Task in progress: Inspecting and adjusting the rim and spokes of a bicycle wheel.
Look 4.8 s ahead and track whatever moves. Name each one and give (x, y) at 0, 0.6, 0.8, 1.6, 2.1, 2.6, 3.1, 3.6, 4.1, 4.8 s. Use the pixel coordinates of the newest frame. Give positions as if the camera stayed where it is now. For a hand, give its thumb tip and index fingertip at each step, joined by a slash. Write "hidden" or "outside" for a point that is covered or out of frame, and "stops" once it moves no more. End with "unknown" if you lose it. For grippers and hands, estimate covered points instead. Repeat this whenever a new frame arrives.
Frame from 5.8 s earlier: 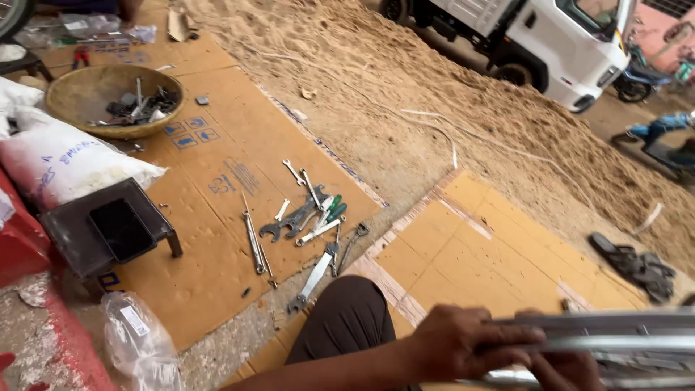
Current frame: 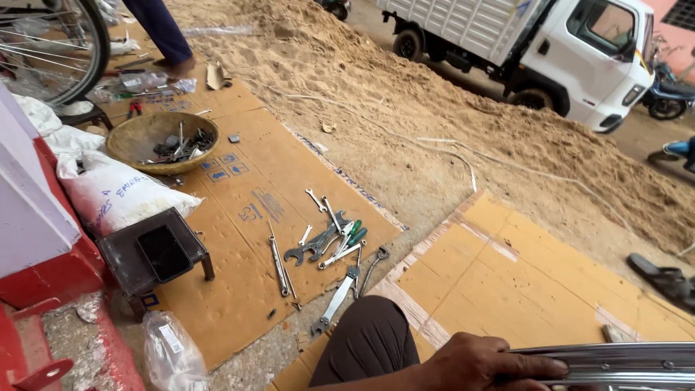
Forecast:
silver spoked bicycle wheel: (614, 366) (603, 341) (610, 341) (636, 354) (621, 342) (594, 357) (600, 358) (594, 352) (603, 338) (633, 349)
round metal spoke key: hidden hidden (481, 292) hidden hidden hidden hidden (516, 348) (483, 345) (492, 309)
left hand: outside/(550, 375) (484, 304)/(499, 292) (463, 293)/(473, 276) (453, 328)/(472, 306) (493, 358)/(511, 322) (504, 367)/(516, 332) (503, 364)/(515, 330) (498, 358)/(512, 324) (475, 347)/(489, 318) (470, 322)/(484, 298)
right hand: (552, 366)/(525, 354) (486, 304)/(492, 293) (470, 295)/(482, 280) (543, 322)/(537, 315) (517, 349)/(506, 340) (505, 352)/(517, 340) (497, 339)/(510, 324) (505, 355)/(512, 341) (476, 333)/(487, 332) (483, 317)/(504, 298)

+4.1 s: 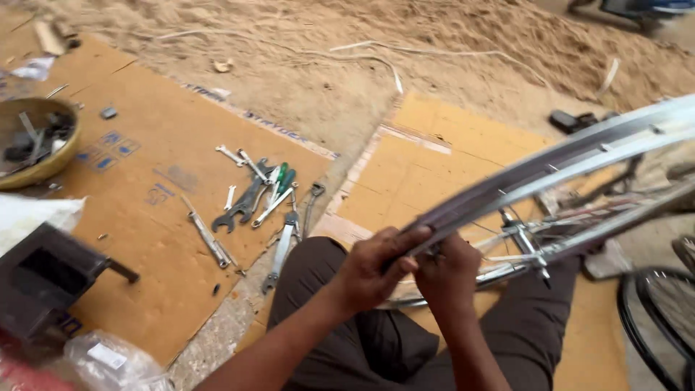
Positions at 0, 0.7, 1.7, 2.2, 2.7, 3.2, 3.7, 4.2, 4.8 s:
silver spoked bicycle wheel: (532, 212) (560, 213) (582, 220) (540, 210) (511, 237) (513, 232) (513, 223) (497, 230) (538, 202)
round metal spoke key: (430, 252) (426, 218) hidden hidden hidden hidden hidden (456, 242) (399, 205)
left hand: (413, 261)/(422, 228) (405, 239)/(416, 210) (415, 255)/(426, 226) (414, 248)/(417, 239) (441, 263)/(445, 268) (452, 257)/(445, 261) (447, 243)/(454, 238) (426, 253)/(434, 227) (369, 222)/(379, 200)
right hand: (422, 243)/(432, 239) (419, 228)/(436, 203) (433, 244)/(419, 237) (421, 260)/(433, 240) (471, 265)/(471, 244) (462, 258)/(473, 241) (503, 248)/(493, 226) (443, 227)/(452, 218) (391, 223)/(403, 191)

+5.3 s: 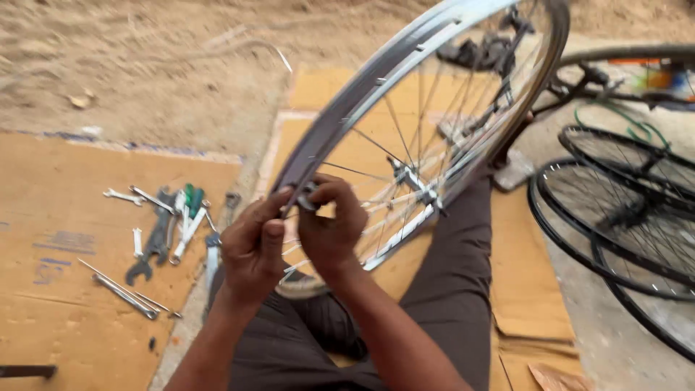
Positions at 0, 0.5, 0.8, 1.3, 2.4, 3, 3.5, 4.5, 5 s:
silver spoked bicycle wheel: (418, 157) (427, 145) (417, 173) (372, 204) (391, 181) (401, 183) (402, 182) (422, 162) (415, 164)
round metal spoke key: (307, 199) (359, 231) (377, 217) (401, 199) (288, 187) (276, 197) (273, 189) hidden hidden
left hand: (283, 223)/(286, 192) (332, 256)/(332, 210) (336, 251)/(331, 211) (316, 248)/(313, 211) (257, 229)/(266, 188) (212, 222)/(205, 186) (216, 199)/(225, 179) (334, 256)/(335, 230) (333, 261)/(327, 230)
right hand: (304, 196)/(318, 195) (329, 207)/(344, 195) (356, 220)/(357, 205) (396, 198)/(388, 187) (281, 207)/(295, 168) (260, 210)/(270, 169) (266, 209)/(274, 172) (358, 237)/(359, 223) (382, 220)/(376, 211)

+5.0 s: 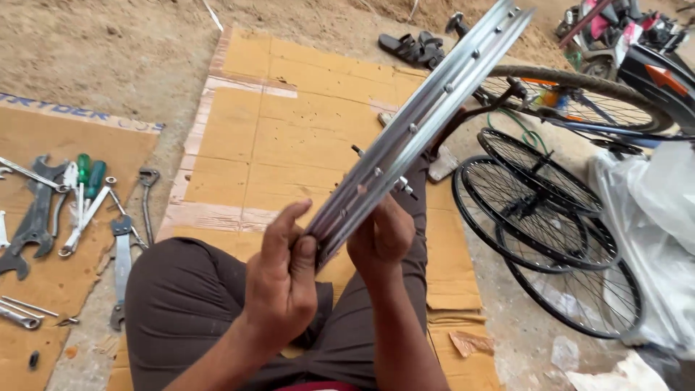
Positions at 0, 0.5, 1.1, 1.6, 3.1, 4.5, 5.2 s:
silver spoked bicycle wheel: (407, 141) (400, 150) (359, 163) (298, 133) (146, 101) (138, 90) (149, 89)
left hand: (309, 241)/(303, 206) (315, 261)/(296, 210) (235, 244)/(208, 212) (167, 177)/(147, 161) (13, 167)/(14, 179) outside outside
right hand: (362, 198)/(358, 188) (369, 194)/(356, 186) (359, 236)/(366, 227) (303, 220)/(314, 209) (279, 115)/(278, 134) (281, 115)/(279, 129) (300, 245)/(299, 241)

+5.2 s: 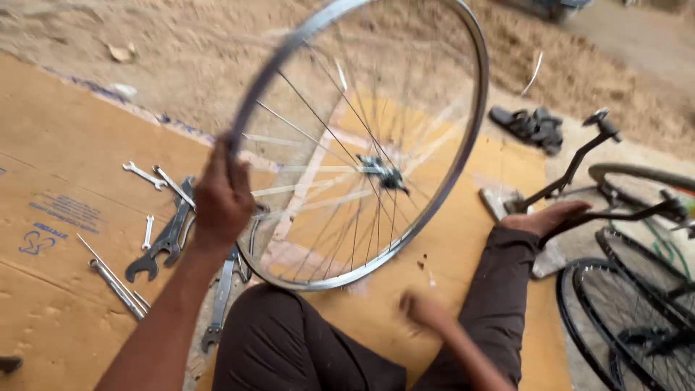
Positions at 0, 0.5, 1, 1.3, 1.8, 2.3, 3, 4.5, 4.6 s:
silver spoked bicycle wheel: (369, 152) (495, 240) (502, 226) (441, 183) (476, 236) (603, 288) outside outside outside
round metal spoke key: outside outside outside outside outside outside (596, 381) hidden hidden
left hand: (244, 167)/(222, 140) (533, 144)/(579, 92) (548, 161)/(617, 116) (533, 200)/(546, 170) (442, 257)/(455, 238) (473, 269)/(495, 224) outside/(658, 387) outside outside

